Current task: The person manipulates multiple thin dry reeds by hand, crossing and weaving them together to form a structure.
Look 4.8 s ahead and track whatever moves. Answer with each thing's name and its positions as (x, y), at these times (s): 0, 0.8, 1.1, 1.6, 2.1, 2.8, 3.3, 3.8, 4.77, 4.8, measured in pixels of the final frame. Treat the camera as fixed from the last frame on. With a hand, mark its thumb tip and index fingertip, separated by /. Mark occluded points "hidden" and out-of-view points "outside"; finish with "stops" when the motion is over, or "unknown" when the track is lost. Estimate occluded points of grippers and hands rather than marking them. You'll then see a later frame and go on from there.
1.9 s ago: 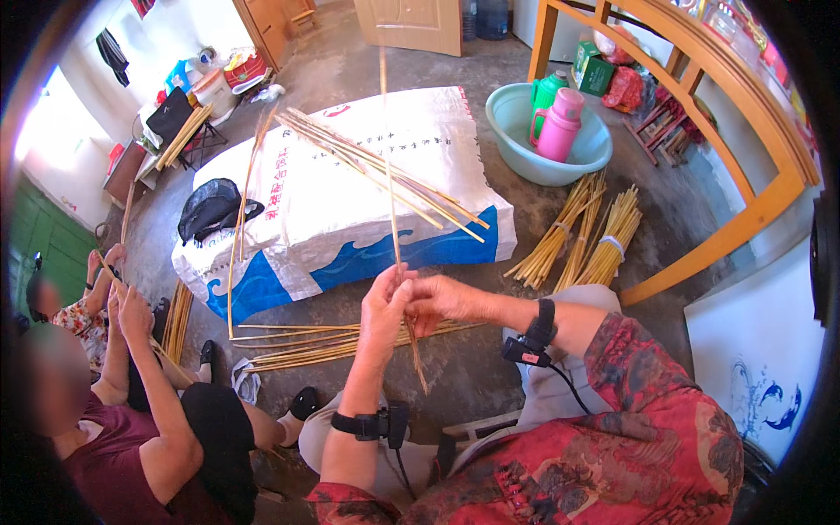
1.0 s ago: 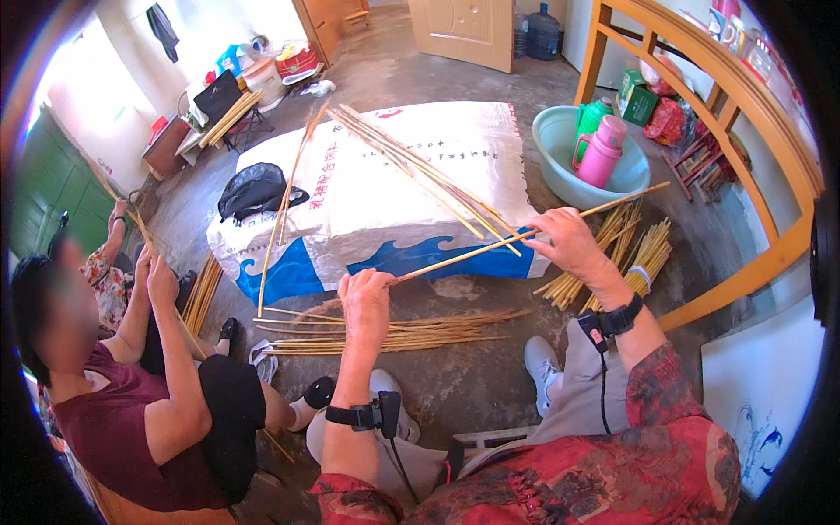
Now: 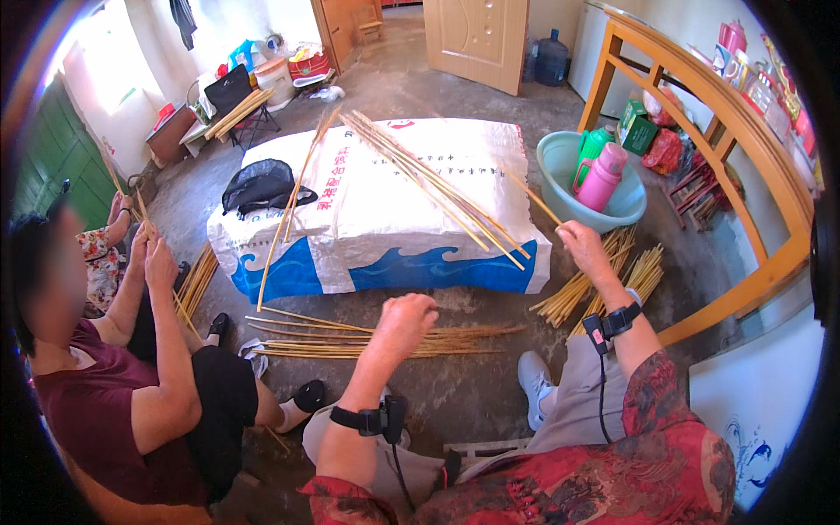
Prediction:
thin dry reed with seed head: (499, 164) (416, 143) (402, 153) hidden hidden hidden hidden hidden hidden hidden
thin dry reed with seed head: hidden hidden hidden hidden hidden (394, 337) (391, 332) (423, 313) (428, 195) (419, 201)
left hand: (434, 315)/(432, 307) (449, 335)/(449, 331) (440, 339)/(441, 334) (473, 357)/(469, 349) (501, 411)/(492, 410) (494, 395)/(496, 389) (491, 383)/(486, 374) (483, 342)/(474, 342) (452, 248)/(473, 238) (446, 245)/(468, 235)
right hand: (561, 231)/(563, 233) (466, 185)/(469, 187) (456, 192)/(459, 189) (429, 201)/(425, 192) (468, 321)/(465, 320) (451, 346)/(450, 345) (450, 340)/(450, 341) (542, 304)/(538, 301) (531, 325)/(513, 325) (521, 325)/(503, 325)

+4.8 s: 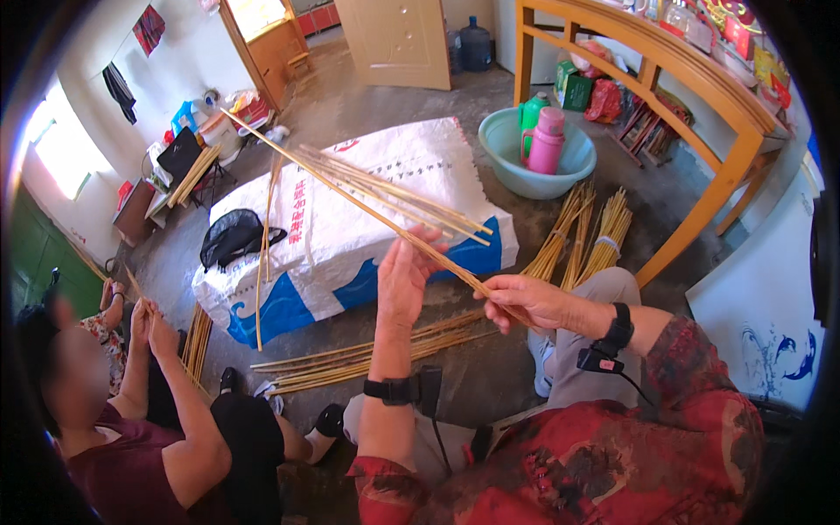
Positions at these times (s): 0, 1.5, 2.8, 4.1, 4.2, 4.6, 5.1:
thin dry reed with seed head: (370, 210) (380, 225) (371, 237) (393, 234) (392, 234) stops
left hand: (404, 241)/(422, 228) (396, 249)/(397, 249) (393, 252)/(394, 252) (412, 255)/(413, 257) (411, 256)/(413, 258) (412, 258)/(414, 262) (404, 256)/(409, 260)
right hand: (494, 294)/(478, 299) (428, 275)/(421, 278) (435, 280)/(425, 274) (431, 281)/(429, 285) (432, 280)/(430, 285) (432, 284)/(429, 285) (433, 273)/(431, 278)

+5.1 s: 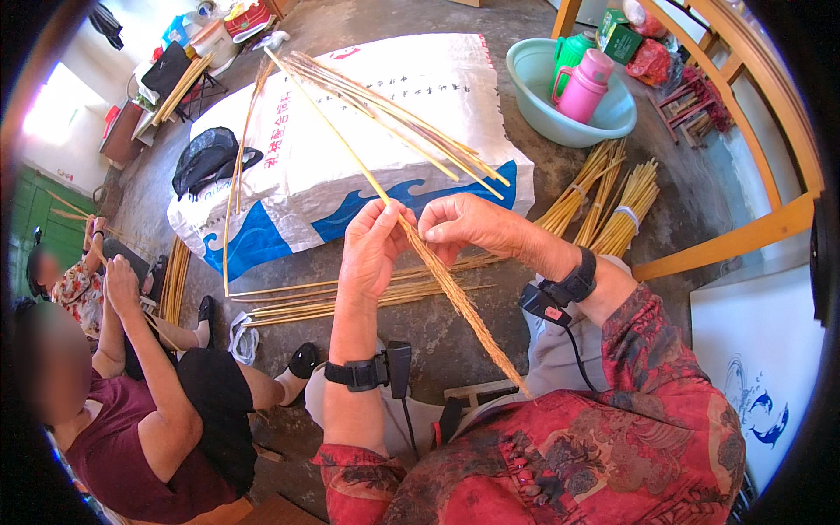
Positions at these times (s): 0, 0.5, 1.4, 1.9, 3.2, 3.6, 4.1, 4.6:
right hand: (427, 234)/(424, 239) (426, 237)/(424, 240) (438, 223)/(433, 226) (443, 219)/(434, 214) (437, 234)/(431, 223) (442, 231)/(432, 219) (446, 230)/(433, 216) (457, 202)/(446, 193)

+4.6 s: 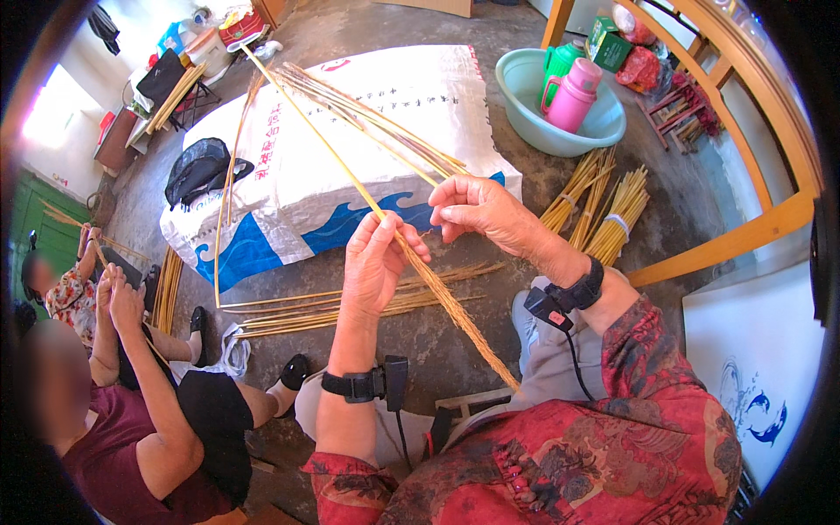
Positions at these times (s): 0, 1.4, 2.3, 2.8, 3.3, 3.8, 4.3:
thin dry reed with seed head: (362, 190) (367, 187) (357, 194) (368, 194) (369, 202) (364, 203) (378, 199)
right hand: (444, 214)/(434, 205) (446, 216)/(436, 203) (439, 230)/(436, 229) (431, 262)/(428, 261) (430, 258)/(427, 262) (425, 279)/(423, 273) (429, 252)/(423, 265)

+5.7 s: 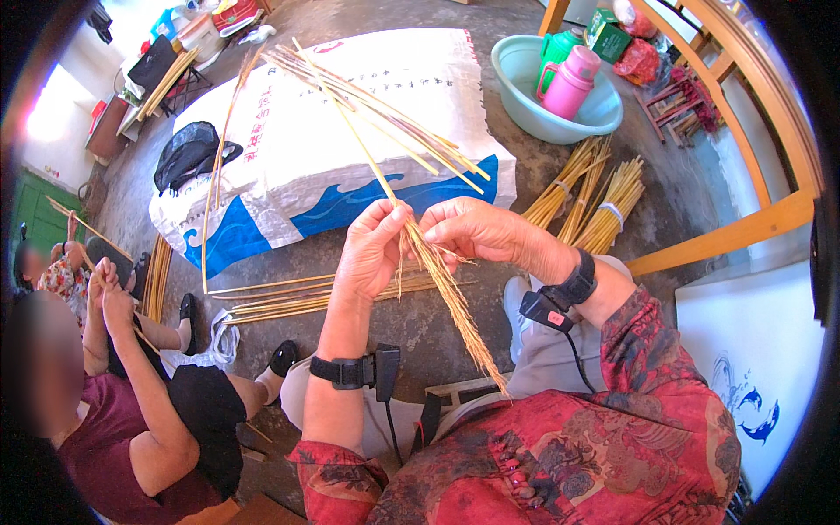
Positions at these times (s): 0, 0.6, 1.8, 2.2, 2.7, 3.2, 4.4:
thin dry reed with seed head: (381, 179) (379, 182) (376, 161) (373, 157) (365, 170) (367, 172) (356, 175)
left hand: (401, 210)/(404, 210) (397, 209)/(406, 206) (423, 232)/(421, 219) (429, 250)/(428, 232) (423, 251)/(426, 243) (421, 244)/(423, 249) (416, 242)/(424, 237)
right hand: (427, 233)/(426, 242) (428, 228)/(423, 234) (428, 243)/(420, 231) (427, 238)/(420, 223) (428, 237)/(419, 221) (424, 242)/(417, 225) (429, 244)/(420, 233)

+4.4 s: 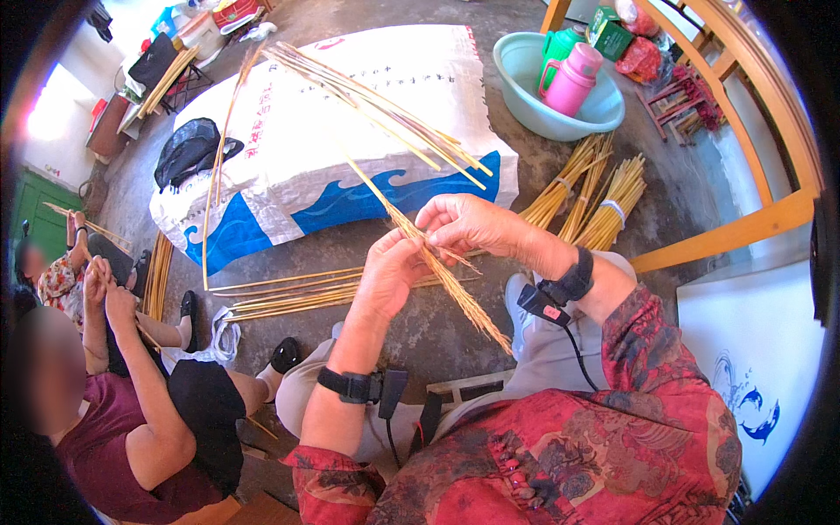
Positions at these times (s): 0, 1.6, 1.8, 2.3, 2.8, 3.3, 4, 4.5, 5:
thin dry reed with seed head: (358, 171) (356, 177) (360, 176) (352, 179) (354, 177) (355, 178) (343, 181) (344, 185) (350, 182)
left hand: (418, 237)/(427, 233) (418, 237)/(420, 233) (421, 236)/(426, 231) (415, 233)/(419, 226) (411, 231)/(416, 226) (406, 224)/(410, 220) (399, 221)/(405, 217) stops

